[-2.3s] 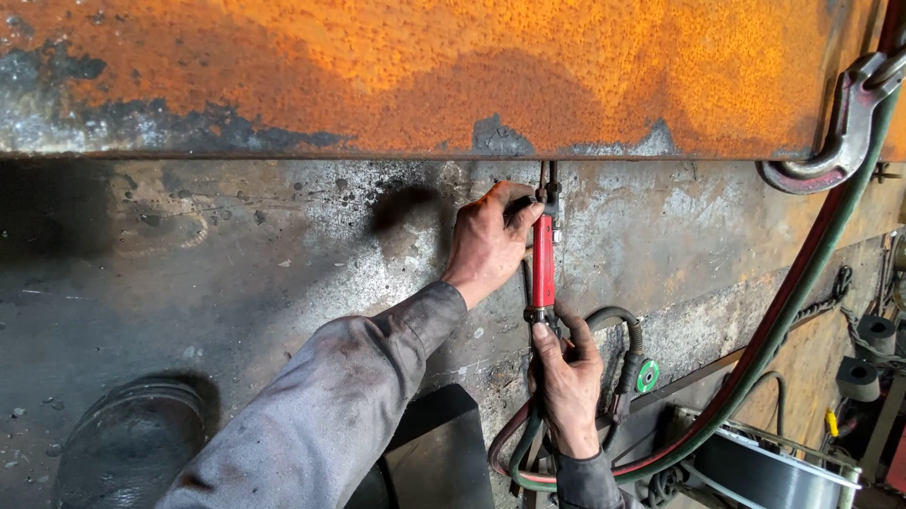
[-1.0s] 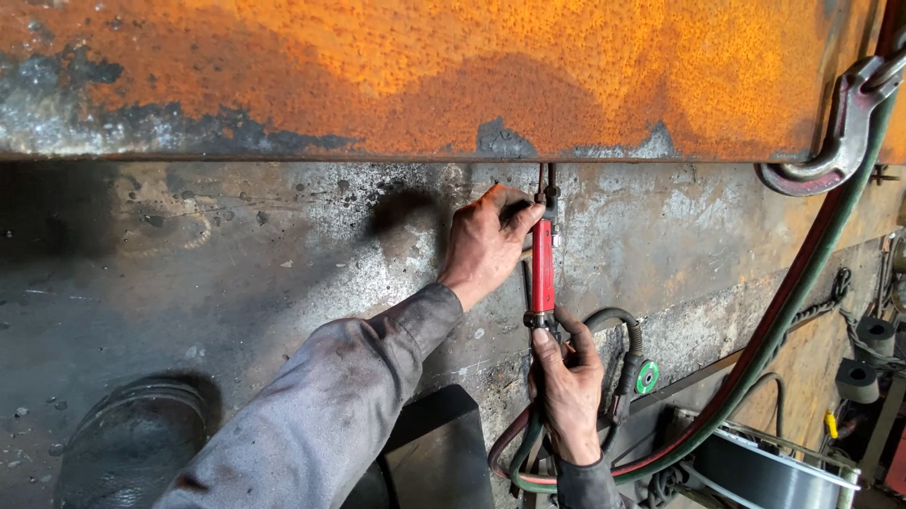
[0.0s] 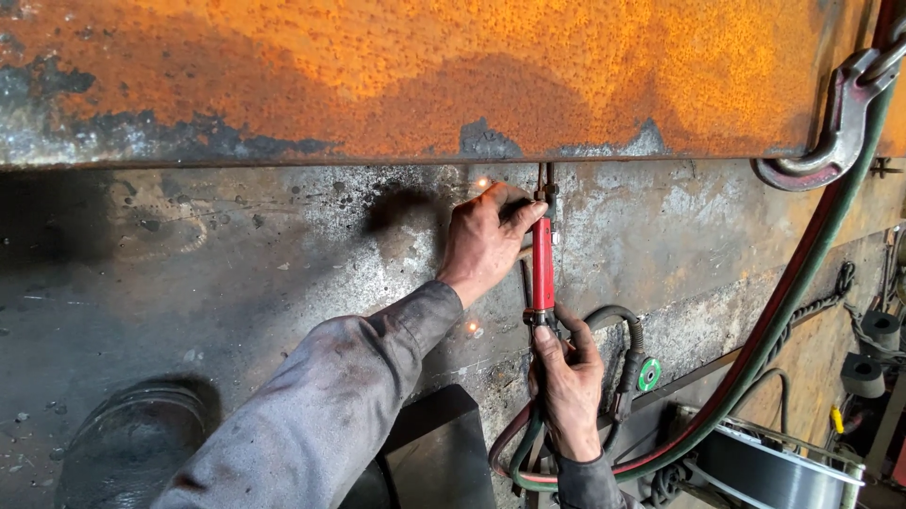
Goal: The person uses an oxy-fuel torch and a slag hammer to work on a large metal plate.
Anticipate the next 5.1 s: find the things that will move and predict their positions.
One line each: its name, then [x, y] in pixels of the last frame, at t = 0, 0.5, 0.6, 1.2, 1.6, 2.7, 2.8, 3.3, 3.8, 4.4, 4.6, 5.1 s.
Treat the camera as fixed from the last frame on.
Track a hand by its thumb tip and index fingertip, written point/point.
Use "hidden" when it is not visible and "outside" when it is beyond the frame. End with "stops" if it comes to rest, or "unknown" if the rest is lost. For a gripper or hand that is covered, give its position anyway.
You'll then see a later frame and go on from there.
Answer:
red-handled oxy-fuel torch: [542, 262] [547, 257] [550, 256] [558, 259] [559, 255] [560, 254] [559, 253] [559, 258] [557, 255] stops
left hand: [542, 207]/[528, 205] [546, 205]/[540, 193] [547, 205]/[539, 193] [538, 219]/[524, 200] [546, 208]/[540, 190] [542, 203]/[532, 192] [541, 201]/[530, 190] stops
right hand: [541, 332]/[549, 305] [538, 326]/[547, 301] [543, 325]/[550, 300] [567, 329]/[566, 302] [565, 326]/[566, 298] [569, 326]/[567, 298] [570, 327]/[568, 300] [570, 330]/[570, 302] [565, 328]/[568, 301] [563, 327]/[567, 298] [561, 326]/[565, 297] [557, 322]/[561, 295]

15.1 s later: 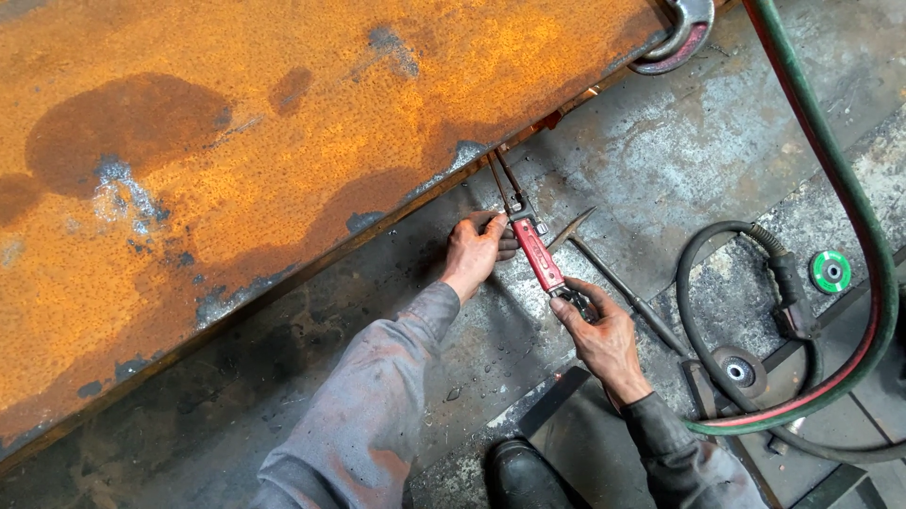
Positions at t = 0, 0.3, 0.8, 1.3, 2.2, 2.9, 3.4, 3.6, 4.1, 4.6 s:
red-handled oxy-fuel torch: [535, 250] [534, 249] [533, 250] [536, 251] [535, 247] [537, 245] [542, 247] [544, 248] [546, 261] [548, 268]
left hand: [502, 216]/[505, 217] [502, 216]/[502, 216] [501, 216]/[503, 217] [504, 217]/[504, 217] [503, 213]/[503, 214] [504, 210]/[504, 211] [510, 212]/[513, 212] [513, 212]/[515, 213] [515, 226]/[516, 226] [516, 235]/[518, 234]
right hand: [553, 307]/[564, 286] [551, 305]/[565, 282] [551, 304]/[564, 281] [554, 306]/[567, 286] [551, 301]/[562, 281] [552, 298]/[563, 277] [557, 300]/[568, 281] [560, 301]/[570, 281] [563, 317]/[574, 297] [569, 326]/[579, 302]

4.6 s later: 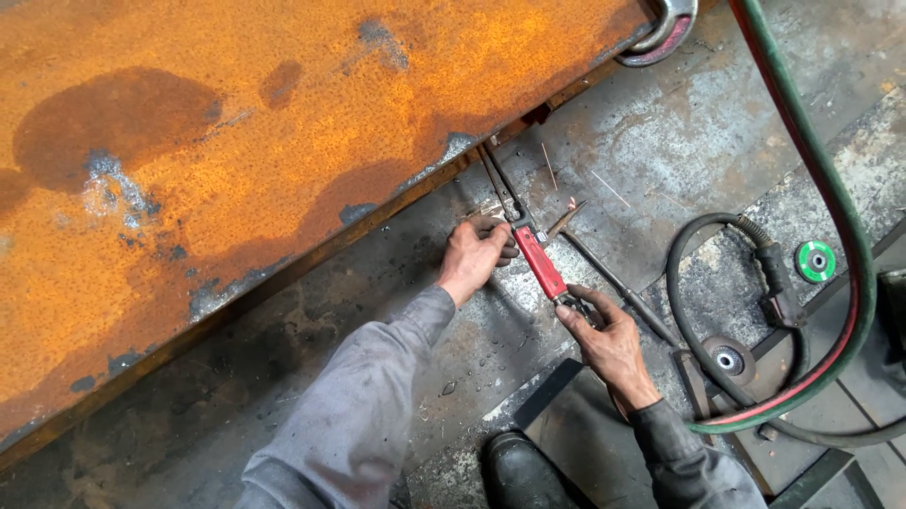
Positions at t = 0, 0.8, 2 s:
red-handled oxy-fuel torch: [537, 257] [631, 412] outside
left hand: [504, 226]/[505, 226] [657, 436]/[643, 390] [613, 289]/[616, 274]
right hand: [560, 312]/[568, 289] [641, 507]/[654, 454] outside

